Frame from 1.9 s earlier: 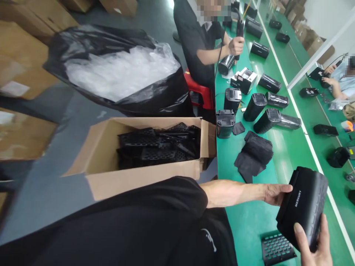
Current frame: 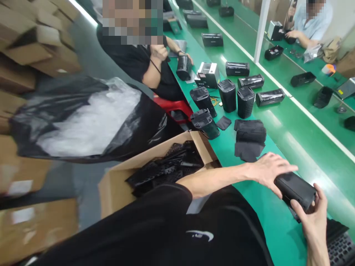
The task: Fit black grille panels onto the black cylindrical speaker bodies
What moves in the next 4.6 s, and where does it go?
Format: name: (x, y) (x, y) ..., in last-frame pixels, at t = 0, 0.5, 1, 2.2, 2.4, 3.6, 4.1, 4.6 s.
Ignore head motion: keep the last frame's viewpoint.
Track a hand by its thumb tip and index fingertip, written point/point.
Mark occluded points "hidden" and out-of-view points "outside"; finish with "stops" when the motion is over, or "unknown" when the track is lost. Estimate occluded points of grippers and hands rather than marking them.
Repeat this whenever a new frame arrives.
black perforated grille panel: (290, 199) (268, 196) (266, 186) hidden hidden hidden hidden hidden
black cylindrical speaker body: (295, 189) (274, 187) (262, 190) hidden hidden hidden hidden hidden
black perforated grille panel: (302, 201) (302, 201) (302, 201) (290, 200) (278, 187) (278, 192) (270, 190) (278, 195)
black mesh fabric sheet: (247, 151) (247, 151) (247, 151) (247, 158) (247, 158) (277, 190) (273, 188) (281, 194)
left hand: (281, 196)/(294, 166) (266, 176)/(267, 160) (264, 165)/(262, 163) (242, 162)/(239, 159) (246, 165)/(243, 166) (275, 180)/(270, 180) (274, 173)/(274, 171) (274, 171)/(270, 168)
right hand: (291, 195)/(313, 182) (284, 205)/(299, 195) (277, 199)/(281, 192) (280, 196)/(283, 197) (269, 189)/(271, 190) (280, 197)/(276, 202) (283, 200)/(282, 205) (293, 205)/(294, 205)

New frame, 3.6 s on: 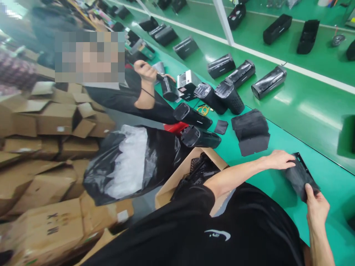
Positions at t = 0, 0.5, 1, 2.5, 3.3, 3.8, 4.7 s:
black perforated grille panel: (303, 176) (297, 174) (304, 185) (303, 186) (303, 184) stops
black mesh fabric sheet: (298, 179) (294, 177) (300, 186) (301, 184) (301, 183) stops
left hand: (295, 166)/(289, 167) (293, 158)/(292, 155) (287, 162)/(282, 158) (284, 171)/(284, 157) (285, 169)/(285, 157) (285, 165)/(284, 156) (283, 171)/(287, 154)
right hand: (306, 183)/(304, 187) (311, 184)/(312, 189) (321, 193)/(325, 189) (322, 192)/(327, 191) (321, 192)/(327, 193) (319, 193)/(326, 192) (318, 193)/(325, 190)

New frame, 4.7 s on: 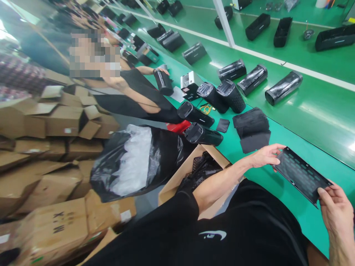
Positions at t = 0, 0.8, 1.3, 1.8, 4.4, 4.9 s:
black perforated grille panel: (302, 174) (304, 176) (301, 175) (291, 162) (295, 170) (297, 165)
black mesh fabric sheet: (301, 176) (303, 178) (300, 176) (291, 162) hidden hidden
left hand: (282, 165)/(287, 149) (283, 165)/(287, 151) (281, 163)/(286, 150) (274, 164)/(285, 155) (288, 145)/(315, 147) (287, 145)/(303, 128)
right hand: (318, 187)/(325, 185) (321, 188)/(327, 187) (320, 186)/(326, 187) (304, 175)/(311, 178) (290, 158)/(327, 128) (303, 166)/(328, 133)

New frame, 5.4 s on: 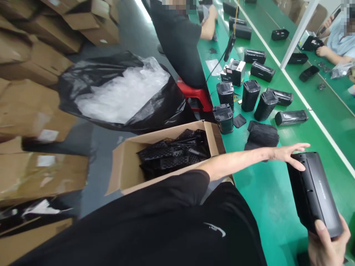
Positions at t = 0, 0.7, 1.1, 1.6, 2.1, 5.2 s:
black perforated grille panel: (296, 196) (283, 204) (288, 200) (281, 210) (261, 221) (328, 189)
black cylindrical speaker body: (315, 194) (281, 205) (287, 202) (280, 211) (256, 222) (324, 186)
left hand: (306, 174)/(311, 152) (293, 183)/(283, 179) (284, 179)/(276, 183) (283, 185)/(275, 176) (265, 198)/(261, 186) (313, 180)/(309, 179)

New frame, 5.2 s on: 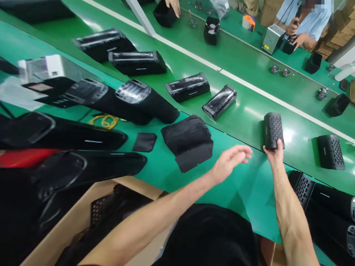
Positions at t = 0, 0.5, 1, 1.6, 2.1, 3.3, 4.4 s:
black perforated grille panel: (276, 131) (287, 130) hidden hidden hidden hidden hidden
black cylindrical speaker body: (273, 132) (284, 131) hidden hidden hidden hidden hidden
black perforated grille panel: (303, 189) (305, 186) (270, 180) (239, 175) (239, 171) (239, 171) (244, 175)
black mesh fabric sheet: (194, 157) (194, 157) (201, 158) (206, 166) (239, 176) (259, 187) (240, 190)
black mesh fabric sheet: hidden hidden hidden (182, 186) (182, 171) (193, 165) (199, 165)
right hand: (278, 139)/(274, 139) (297, 184)/(304, 188) unknown

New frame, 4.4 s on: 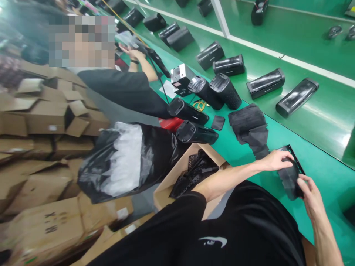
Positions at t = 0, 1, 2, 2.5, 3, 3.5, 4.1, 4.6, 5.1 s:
black perforated grille panel: (293, 167) (303, 175) (303, 184) stops
black mesh fabric sheet: (290, 180) (299, 178) (301, 184) (302, 185) stops
left hand: (296, 165)/(295, 161) (292, 159)/(286, 154) (287, 167)/(284, 160) (287, 171)/(285, 158) (286, 174)/(286, 159) stops
right hand: (299, 180)/(298, 178) (317, 182)/(321, 179) (324, 188)/(326, 185) (329, 193)/(330, 189) (329, 189)/(331, 191) (328, 189)/(331, 188) (329, 189)/(333, 189) stops

